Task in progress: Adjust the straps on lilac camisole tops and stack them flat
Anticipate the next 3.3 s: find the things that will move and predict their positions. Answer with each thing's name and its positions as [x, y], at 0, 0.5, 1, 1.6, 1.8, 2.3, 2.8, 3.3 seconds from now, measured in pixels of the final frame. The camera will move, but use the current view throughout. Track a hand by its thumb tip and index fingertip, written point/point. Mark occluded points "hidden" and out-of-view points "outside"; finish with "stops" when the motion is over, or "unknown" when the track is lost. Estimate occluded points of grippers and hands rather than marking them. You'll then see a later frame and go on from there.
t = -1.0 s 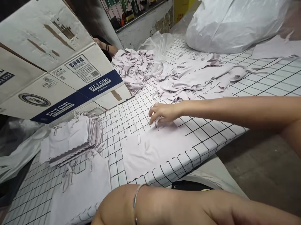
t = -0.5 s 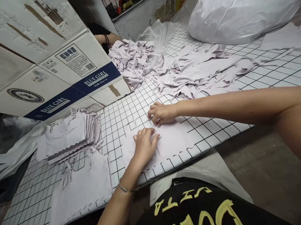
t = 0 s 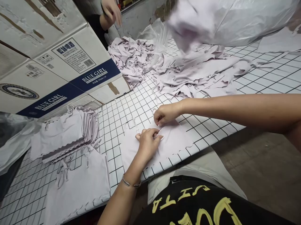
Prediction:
left hand: [160, 136]/[160, 133] [161, 132]/[162, 132] [161, 132]/[161, 134] [160, 132]/[160, 134] [160, 132]/[160, 134] [163, 133]/[162, 133] [124, 156]/[117, 156] [181, 178]/[181, 152]
right hand: [161, 125]/[159, 126] [164, 125]/[162, 128] [165, 128]/[163, 131] [164, 129]/[165, 131] [163, 130]/[164, 132] [162, 127]/[158, 127] [170, 129]/[174, 119] [150, 110]/[152, 109]

